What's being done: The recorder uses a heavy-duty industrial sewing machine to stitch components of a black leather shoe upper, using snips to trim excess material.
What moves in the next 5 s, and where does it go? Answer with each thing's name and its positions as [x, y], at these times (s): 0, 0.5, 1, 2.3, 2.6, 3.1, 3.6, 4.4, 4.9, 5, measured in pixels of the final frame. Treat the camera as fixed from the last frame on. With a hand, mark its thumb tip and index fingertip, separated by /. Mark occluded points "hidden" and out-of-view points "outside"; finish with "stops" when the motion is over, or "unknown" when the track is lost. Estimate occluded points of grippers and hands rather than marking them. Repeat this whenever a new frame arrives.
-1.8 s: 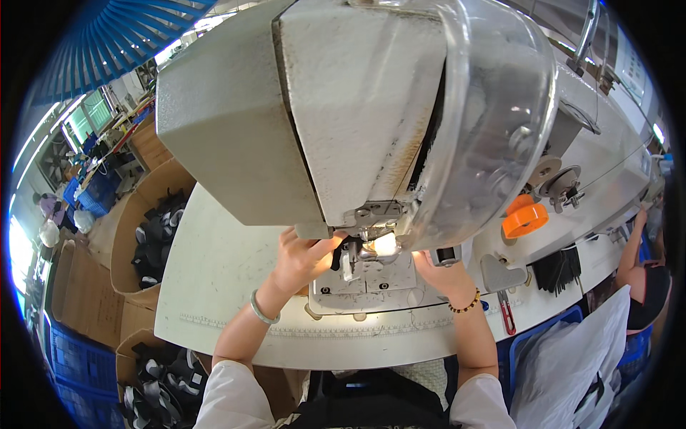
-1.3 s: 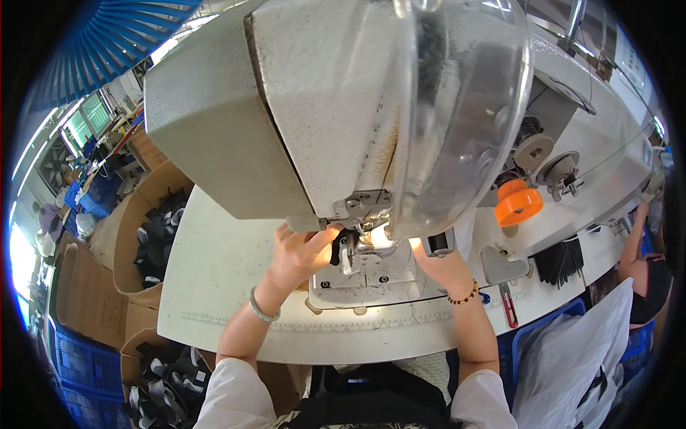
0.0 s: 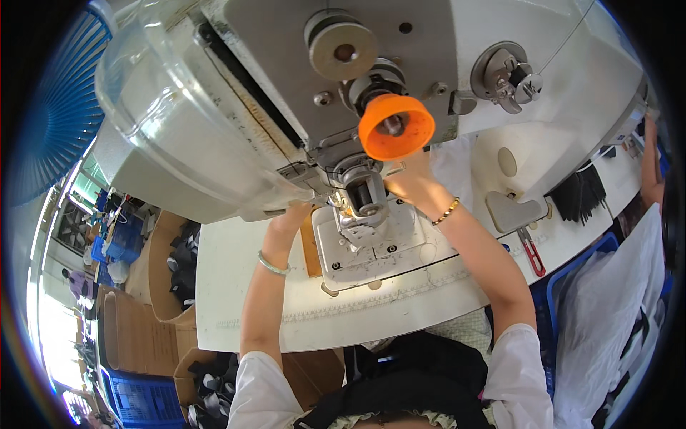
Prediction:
black shoe upper with white label: hidden [330, 210] [338, 209] [354, 230] [356, 229] [360, 228] [360, 225] [357, 226] [356, 220] [355, 220]
left hand: [279, 185]/[284, 174] [308, 204]/[318, 187] [323, 219]/[328, 204] [326, 241]/[339, 213] [328, 243]/[339, 215] [330, 240]/[340, 214] [333, 235]/[339, 213] stops
right hand: [372, 173]/[371, 167] [386, 182]/[386, 176] [394, 179]/[387, 170] [408, 202]/[388, 188] [409, 202]/[390, 190] [405, 208]/[393, 185] [408, 198]/[392, 187] [413, 199]/[390, 185] [405, 198]/[392, 188] [404, 204]/[398, 197]

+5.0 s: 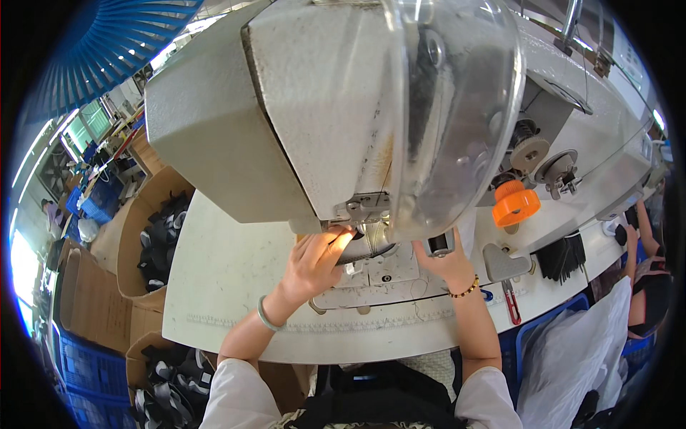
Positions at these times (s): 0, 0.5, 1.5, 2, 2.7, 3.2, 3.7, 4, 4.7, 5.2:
black shoe upper with white label: [363, 247] [368, 246] [367, 235] [363, 234] [361, 233] [352, 229] [351, 230] [347, 228] [346, 225] [300, 220]
left hand: [331, 256]/[349, 232] [336, 246]/[349, 243] [332, 246]/[351, 237] [335, 240]/[350, 234] [330, 237]/[344, 234] [336, 232]/[340, 228] [333, 229]/[340, 222] [332, 229]/[342, 223] [336, 229]/[340, 219] [251, 199]/[250, 192]
right hand: [412, 240]/[410, 234] [391, 256]/[404, 222] [403, 249]/[402, 239] [399, 239]/[397, 232] [399, 239]/[399, 229] [396, 243]/[393, 226] [394, 242]/[393, 227] [394, 241]/[401, 231] [394, 237]/[404, 235] [407, 253]/[415, 232]

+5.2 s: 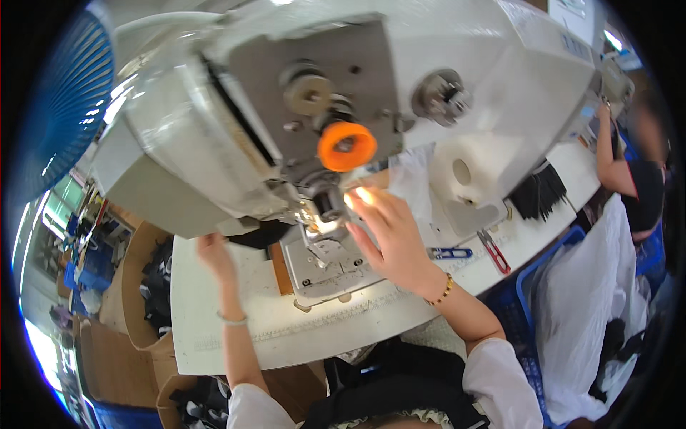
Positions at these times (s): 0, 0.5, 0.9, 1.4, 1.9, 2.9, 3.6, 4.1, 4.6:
black shoe upper with white label: [260, 233] [295, 346] [325, 334] [331, 340] [330, 338] [318, 342] [315, 350] stops
blue-handled thread snips: [448, 253] [435, 256] [408, 262] [324, 277] [335, 269] [269, 299] [274, 318] [283, 309] [281, 316]
left hand: [212, 227]/[209, 221] [245, 300]/[236, 302] [294, 274]/[291, 282] [306, 274]/[297, 291] [304, 275]/[289, 292] [275, 315]/[269, 302] [281, 327]/[281, 314] [283, 331]/[286, 314] [277, 329]/[279, 316]
right hand: [353, 234]/[354, 211] [451, 264]/[446, 250] [415, 263]/[405, 247] [350, 283]/[334, 256] [351, 273]/[346, 247] [293, 315]/[292, 286] [296, 318]/[295, 297] stops

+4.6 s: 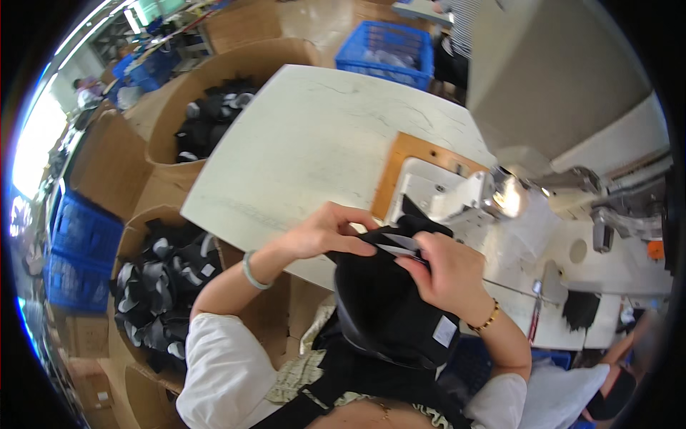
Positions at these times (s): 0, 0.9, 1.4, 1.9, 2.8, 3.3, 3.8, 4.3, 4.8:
blue-handled thread snips: [405, 249] [515, 284] [511, 288] [518, 295] stops
black shoe upper with white label: hidden [177, 321] [192, 323] [185, 313] [421, 292] [427, 315] [425, 296] [429, 289] [423, 292]
left hand: [368, 250]/[376, 238] [210, 209]/[213, 206] [185, 320]/[178, 336] [175, 304]/[169, 309] [399, 233]/[405, 197] [418, 254]/[412, 242] [411, 240]/[402, 229] [401, 248]/[411, 213] [407, 241]/[413, 220]
right hand: [407, 261]/[422, 243] [507, 280]/[517, 270] [499, 277]/[509, 270] [475, 276]/[476, 268] [423, 251]/[430, 212] [431, 270]/[441, 245] [434, 249]/[444, 240] [430, 235]/[435, 230] [425, 253]/[430, 232]

